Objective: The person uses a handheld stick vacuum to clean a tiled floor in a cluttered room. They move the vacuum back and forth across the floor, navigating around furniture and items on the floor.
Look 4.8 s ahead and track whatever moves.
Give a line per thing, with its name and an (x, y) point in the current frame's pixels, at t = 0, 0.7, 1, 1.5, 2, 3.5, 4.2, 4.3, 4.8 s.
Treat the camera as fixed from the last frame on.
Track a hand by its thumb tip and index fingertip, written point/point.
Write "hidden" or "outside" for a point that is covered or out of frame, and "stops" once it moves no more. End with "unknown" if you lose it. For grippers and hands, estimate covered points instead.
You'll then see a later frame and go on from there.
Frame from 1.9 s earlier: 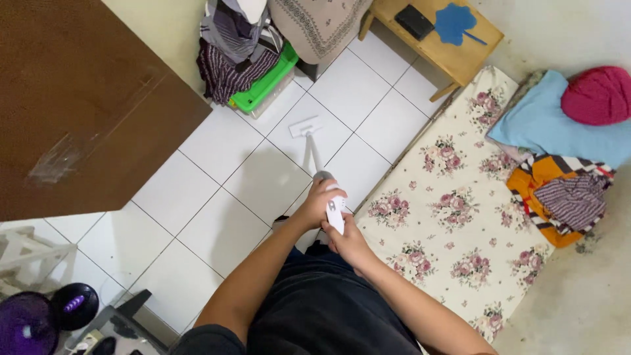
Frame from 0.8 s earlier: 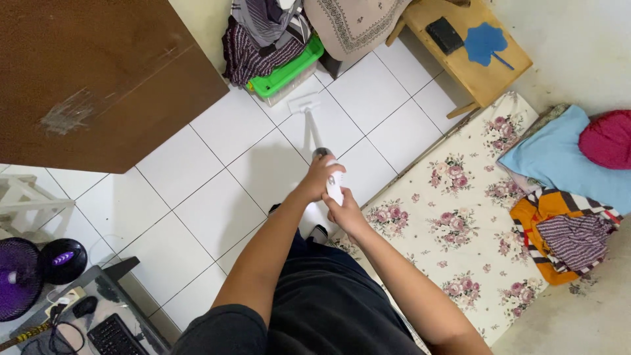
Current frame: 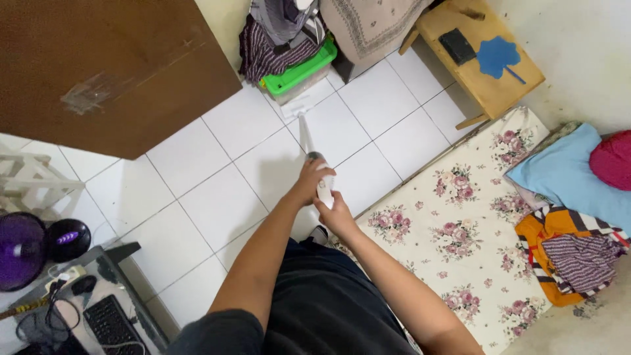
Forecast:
white stick vacuum cleaner: (314, 157) (295, 171) (280, 179) (257, 180) (249, 202) (235, 151) (245, 138) (246, 144) (247, 147)
left hand: (333, 195)/(333, 175) (314, 207)/(323, 190) (301, 220)/(314, 197) (280, 215)/(289, 194) (275, 237)/(284, 218) (267, 175)/(269, 167) (284, 168)/(281, 150) (279, 158)/(281, 154) (288, 176)/(282, 156)
right hand: (310, 200)/(324, 196) (293, 215)/(303, 213) (272, 226)/(282, 221) (248, 226)/(261, 219) (237, 257)/(253, 250) (232, 191)/(245, 189) (245, 175)/(257, 171) (248, 184)/(261, 178) (251, 183)/(260, 179)

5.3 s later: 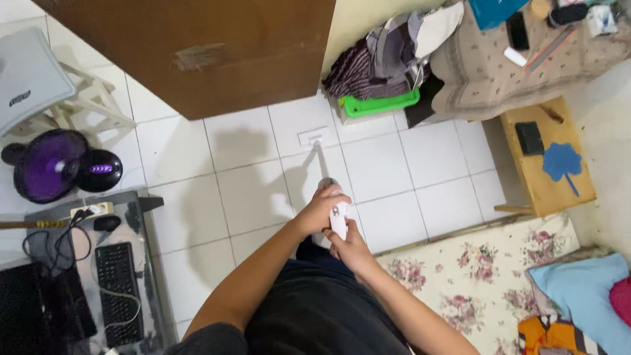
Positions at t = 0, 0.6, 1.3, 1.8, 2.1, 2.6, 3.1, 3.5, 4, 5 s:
white stick vacuum cleaner: (326, 182) (309, 182) (289, 179) (283, 188) (276, 166) (282, 203) (273, 189) (264, 209) (256, 183) (243, 172)
left hand: (344, 225)/(350, 204) (330, 219)/(334, 201) (305, 209)/(314, 196) (304, 224)/(311, 206) (291, 198)/(303, 184) (305, 241)/(314, 222) (298, 226)/(301, 207) (286, 247)/(296, 226) (275, 213)/(282, 192) (266, 196)/(269, 183)
right hand: (326, 230)/(333, 224) (307, 231)/(317, 224) (284, 226)/(294, 218) (276, 234)/(287, 229) (267, 208)/(280, 205) (278, 256)/(285, 249) (269, 237)/(277, 231) (256, 260)/(267, 253) (243, 225)/(257, 220) (228, 213)/(244, 208)

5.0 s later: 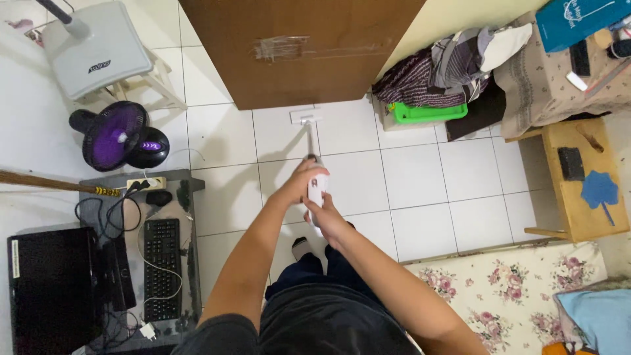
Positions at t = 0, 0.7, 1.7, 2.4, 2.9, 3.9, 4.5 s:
white stick vacuum cleaner: (312, 160) (320, 177) (342, 216) (327, 207) (297, 193) (275, 171) (274, 178)
left hand: (325, 186)/(329, 174) (334, 209)/(335, 190) (360, 251)/(357, 225) (345, 240)/(340, 214) (308, 202)/(301, 191) (289, 208)/(299, 190) (285, 213)/(296, 194)
right hand: (303, 196)/(312, 194) (320, 215)/(324, 213) (345, 263)/(349, 254) (324, 249)/(330, 242) (283, 233)/(291, 230) (270, 212)/(278, 209) (266, 219)/(276, 217)

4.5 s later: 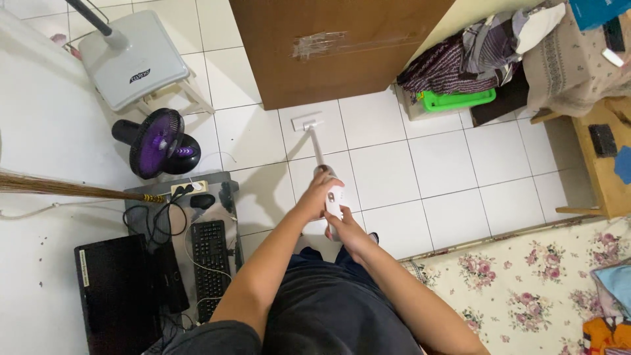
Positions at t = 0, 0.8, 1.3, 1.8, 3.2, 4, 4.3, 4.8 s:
white stick vacuum cleaner: (323, 171) (317, 174) (318, 179) (316, 166) (336, 170) (330, 170) (337, 180) (337, 157)
left hand: (333, 206)/(343, 186) (332, 207)/(332, 187) (339, 223)/(336, 197) (326, 205)/(334, 179) (341, 208)/(349, 186) (334, 209)/(344, 187) (337, 220)/(352, 201) (338, 201)/(349, 178)
right hand: (325, 211)/(329, 209) (313, 220)/(322, 211) (318, 235)/(327, 221) (316, 213)/(322, 203) (329, 214)/(335, 207) (320, 212)/(329, 206) (323, 224)/(332, 217) (325, 197)/(333, 191)

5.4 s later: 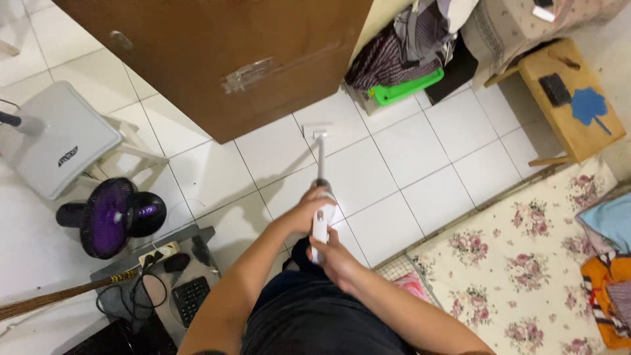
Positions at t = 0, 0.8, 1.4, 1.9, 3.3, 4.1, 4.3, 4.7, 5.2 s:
white stick vacuum cleaner: (320, 183) (333, 160) (330, 160) (309, 156) (286, 162) (319, 176) (328, 172) (352, 185) (356, 174)
left hand: (325, 226)/(337, 208) (319, 200)/(344, 180) (319, 200)/(345, 182) (299, 201)/(322, 180) (279, 206)/(301, 186) (310, 216)/(336, 192) (322, 212)/(344, 189) (349, 224)/(367, 195) (357, 213)/(373, 186)
right hand: (311, 239)/(316, 227) (314, 201)/(321, 197) (312, 202)/(318, 196) (281, 194)/(292, 191) (256, 207)/(271, 202) (303, 217)/(311, 212) (317, 216)/(322, 210) (350, 227)/(353, 222) (359, 219)/(360, 214)

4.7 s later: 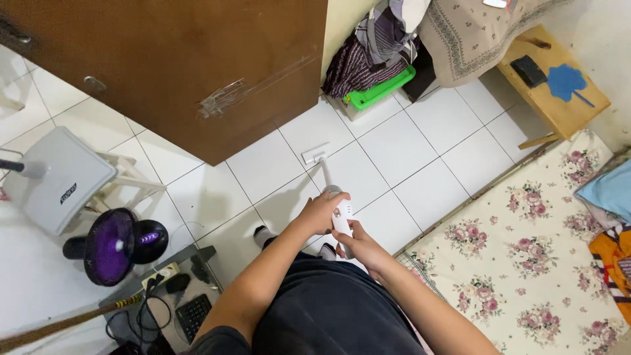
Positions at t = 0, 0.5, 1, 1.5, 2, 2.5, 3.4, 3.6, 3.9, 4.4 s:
white stick vacuum cleaner: (332, 190) (336, 180) (336, 156) (362, 161) (383, 175) (385, 181) (363, 171) (375, 170) (378, 167) (401, 168)
left hand: (337, 228)/(350, 198) (343, 217)/(355, 189) (350, 190)/(359, 164) (376, 196)/(385, 168) (399, 204)/(400, 178) (401, 206)/(402, 182) (385, 193)/(383, 169) (397, 190)/(388, 164) (407, 184)/(394, 166) (434, 170)/(411, 158)
right hand: (333, 230)/(337, 225) (342, 221)/(344, 216) (354, 191)/(354, 189) (390, 190)/(388, 191) (412, 206)/(411, 204) (422, 212)/(417, 209) (404, 196)/(400, 192) (415, 195)/(410, 192) (422, 191)/(418, 187) (453, 175)/(447, 174)

